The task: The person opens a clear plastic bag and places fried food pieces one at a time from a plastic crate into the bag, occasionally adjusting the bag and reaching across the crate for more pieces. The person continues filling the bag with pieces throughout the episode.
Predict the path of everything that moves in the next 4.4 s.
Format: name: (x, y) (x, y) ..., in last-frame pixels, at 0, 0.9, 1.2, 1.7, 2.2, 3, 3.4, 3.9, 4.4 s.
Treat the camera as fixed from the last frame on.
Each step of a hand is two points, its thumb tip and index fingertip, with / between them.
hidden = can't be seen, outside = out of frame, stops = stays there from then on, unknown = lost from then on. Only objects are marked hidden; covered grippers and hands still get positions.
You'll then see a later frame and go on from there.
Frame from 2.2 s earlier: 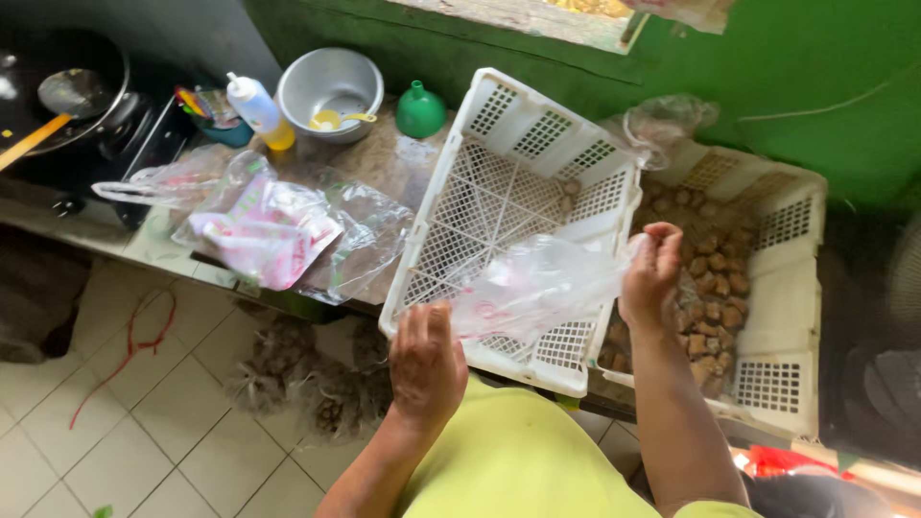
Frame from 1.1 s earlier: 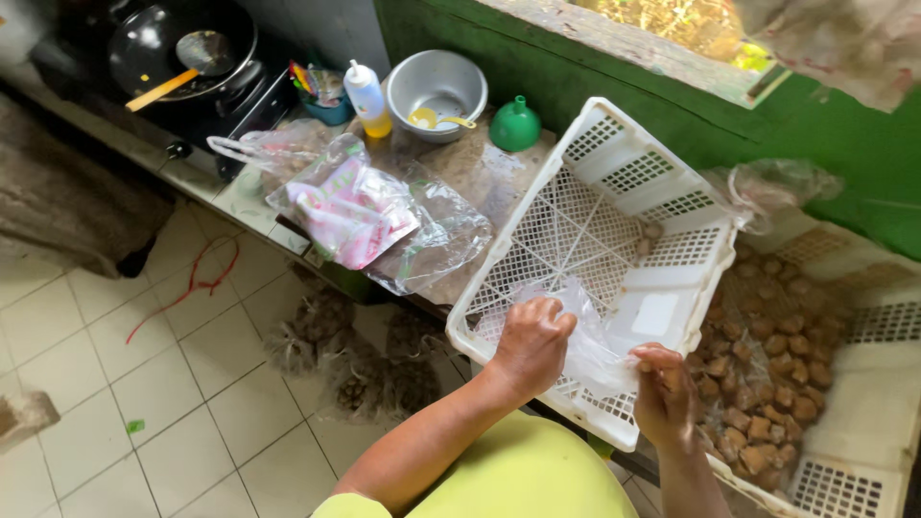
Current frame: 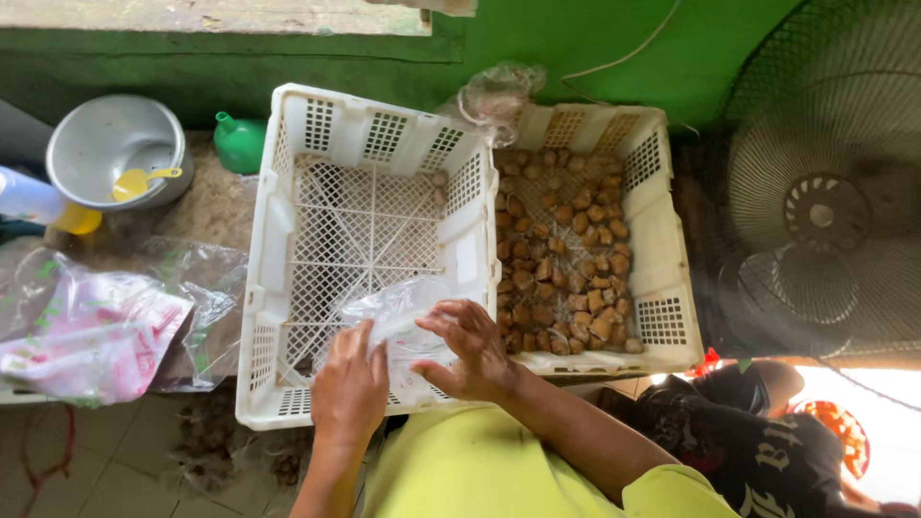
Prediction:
clear plastic bag with red print: (403, 319) (334, 301) (359, 305) (412, 363) (431, 347) (400, 323) stops
left hand: (385, 345)/(366, 314) (392, 360)/(374, 329) (405, 344)/(415, 342) (400, 385)/(387, 360) (451, 386)/(477, 346) (370, 359)/(355, 333) stops
right hand: (422, 350)/(424, 319) (387, 386)/(379, 344) (425, 351)/(411, 326) (435, 358)/(431, 338) (433, 320)/(407, 324) (507, 271)/(501, 265) (534, 176)/(534, 158) (530, 175)/(523, 156) (583, 165)/(565, 166)

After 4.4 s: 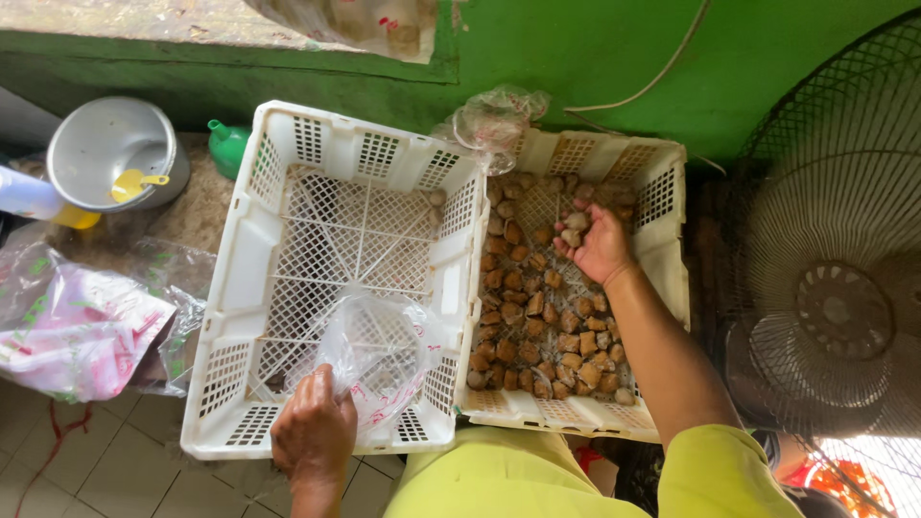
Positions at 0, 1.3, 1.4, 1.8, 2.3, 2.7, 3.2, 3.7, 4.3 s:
handful of pale round food balls: (574, 229) hidden hidden (591, 228) (511, 285) (373, 365) (388, 368) (386, 371) hidden
handful of pale round food balls: hidden hidden hidden hidden hidden hidden hidden (525, 198) (386, 355)
right hand: (593, 199)/(574, 198) (576, 188)/(583, 173) (576, 191)/(583, 176) (599, 200)/(589, 206) (515, 265)/(505, 264) (367, 368)/(361, 341) (510, 189)/(486, 168) (514, 200)/(517, 188) (503, 190)/(504, 172)

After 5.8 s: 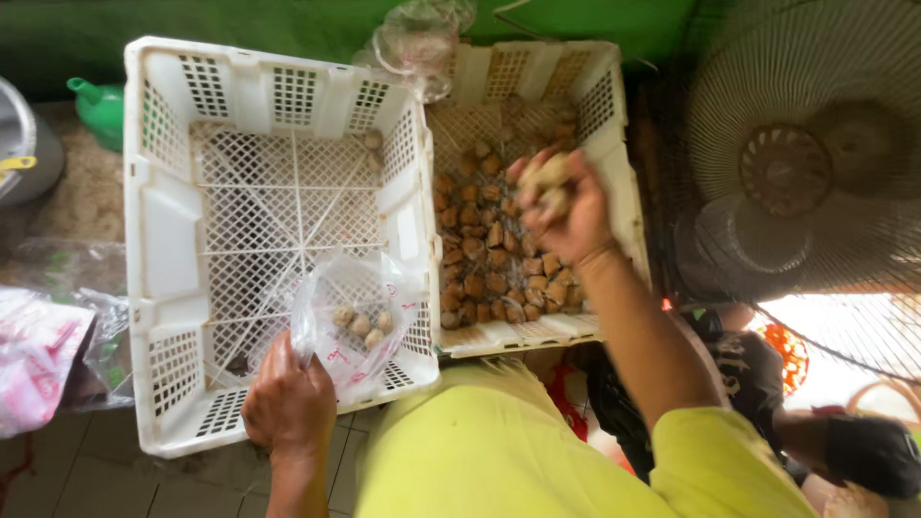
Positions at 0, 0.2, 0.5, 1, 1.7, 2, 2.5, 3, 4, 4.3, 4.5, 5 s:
clear plastic bag with red print: (353, 319) (347, 319) (339, 331) (342, 330) (340, 322) (342, 311) (349, 287) (350, 295) (311, 320) (339, 312) (351, 314) (341, 247)
handful of pale round food balls: (547, 183) (385, 325) (327, 339) hidden hidden hidden hidden hidden hidden hidden hidden hidden
left hand: (307, 353)/(287, 330) (306, 343)/(288, 320) (291, 346)/(285, 325) (292, 344)/(275, 331) (303, 349)/(278, 334) (296, 338)/(282, 329) (288, 329)/(293, 331) (275, 303)/(273, 288) (222, 320)/(243, 307) (296, 323)/(297, 305) (319, 313)/(320, 294) (323, 320)/(273, 286)
right hand: (564, 162)/(539, 175) (378, 318)/(362, 321) (329, 358)/(321, 333) (557, 242)/(557, 222) (527, 269)/(528, 260) (527, 271)/(527, 261) (456, 231)/(460, 218) unknown

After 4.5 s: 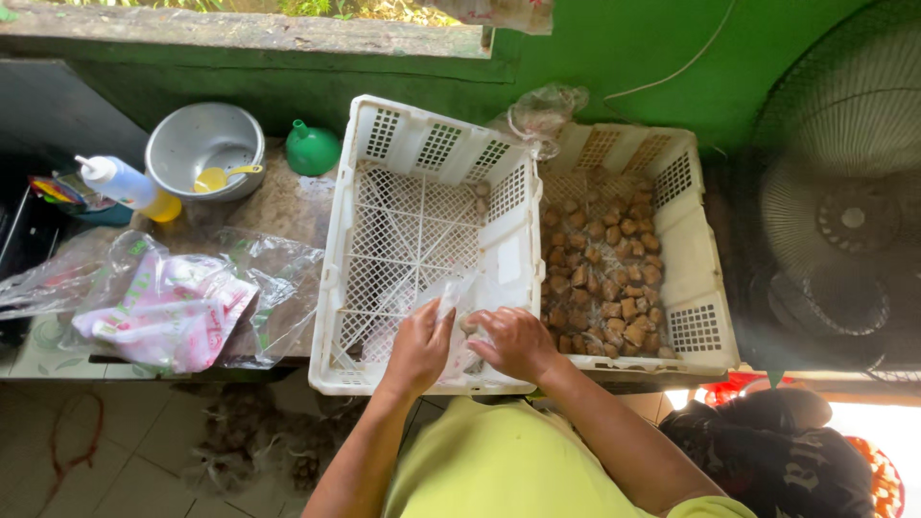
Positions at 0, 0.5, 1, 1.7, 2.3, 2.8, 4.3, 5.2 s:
clear plastic bag with red print: (458, 328) (472, 262) (297, 51) (271, 166) (268, 156) stops
left hand: (449, 310)/(447, 299) (473, 302)/(443, 269) (331, 332)/(306, 322) (333, 331)/(311, 324) (327, 343)/(308, 325) (313, 360)/(301, 345) unknown
right hand: (467, 346)/(470, 321) (462, 235)/(454, 232) (337, 3)/outside (261, 105)/(250, 106) (538, 220)/(533, 196) (650, 328)/(651, 310) (604, 304)/(617, 291) (613, 313)/(626, 302)

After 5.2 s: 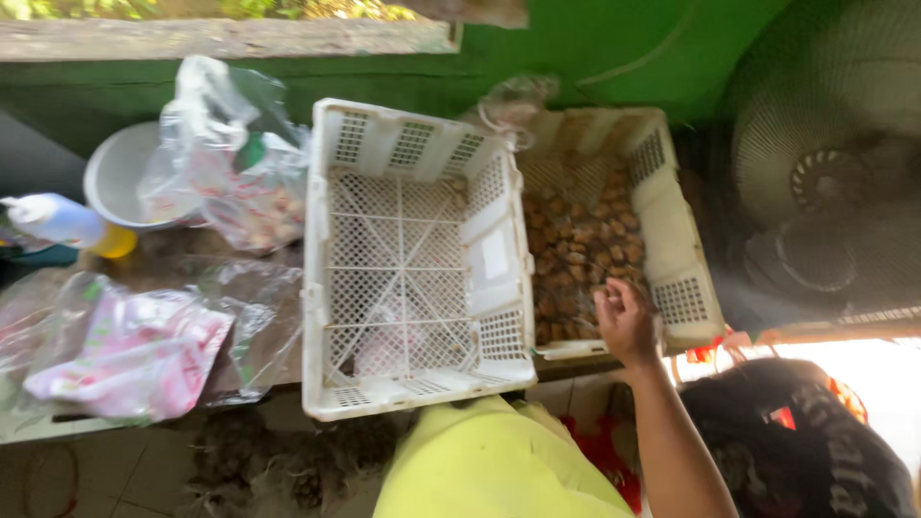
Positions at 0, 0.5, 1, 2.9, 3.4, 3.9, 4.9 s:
left hand: (431, 440)/(418, 413) (442, 416)/(428, 397) (459, 425)/(445, 412) unknown
right hand: (598, 296)/(609, 283) (620, 316)/(621, 280) (636, 312)/(590, 306) (447, 355)/(449, 334) (452, 347)/(457, 327) (446, 350)/(450, 331) (443, 353)/(446, 336)

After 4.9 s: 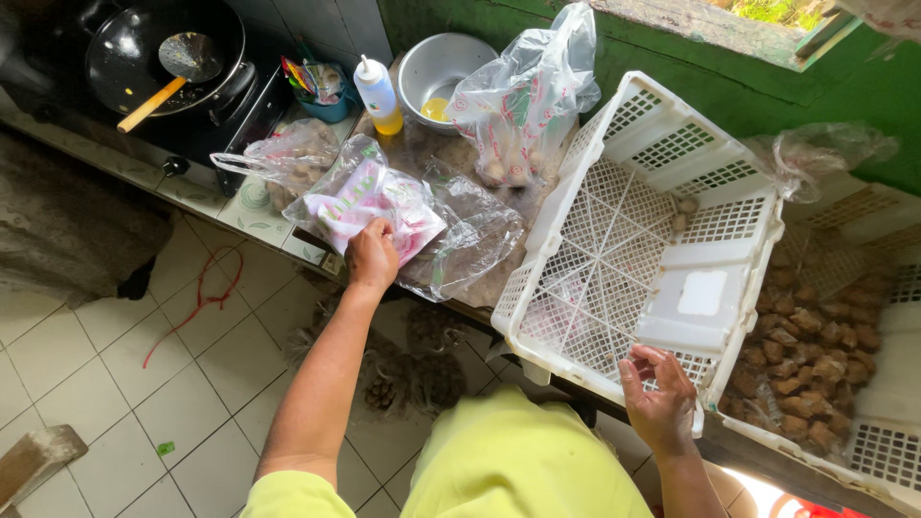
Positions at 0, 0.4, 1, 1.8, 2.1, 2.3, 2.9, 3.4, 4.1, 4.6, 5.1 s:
clear plastic bag with red print: hidden hidden hidden hidden (402, 214) (473, 184) (706, 416) (735, 323) (613, 292) (623, 328) (609, 333)
left hand: (394, 234)/(394, 230) (409, 241)/(405, 238) (405, 230)/(405, 225) (404, 237)/(394, 221) (406, 236)/(398, 221) (411, 241)/(404, 226) (612, 439)/(611, 412) (678, 352)/(674, 311) (601, 324)/(600, 317) (590, 378)/(599, 378) (566, 383)/(569, 373)
right hand: (623, 362)/(636, 349) (621, 362)/(632, 349) (520, 272)/(521, 260) (404, 232)/(406, 229) (411, 220)/(419, 228) (569, 171)/(550, 180) (842, 429)/(847, 436) (825, 314)/(800, 303) (698, 284)/(700, 283) (636, 393)/(637, 370) (629, 402)/(625, 390)

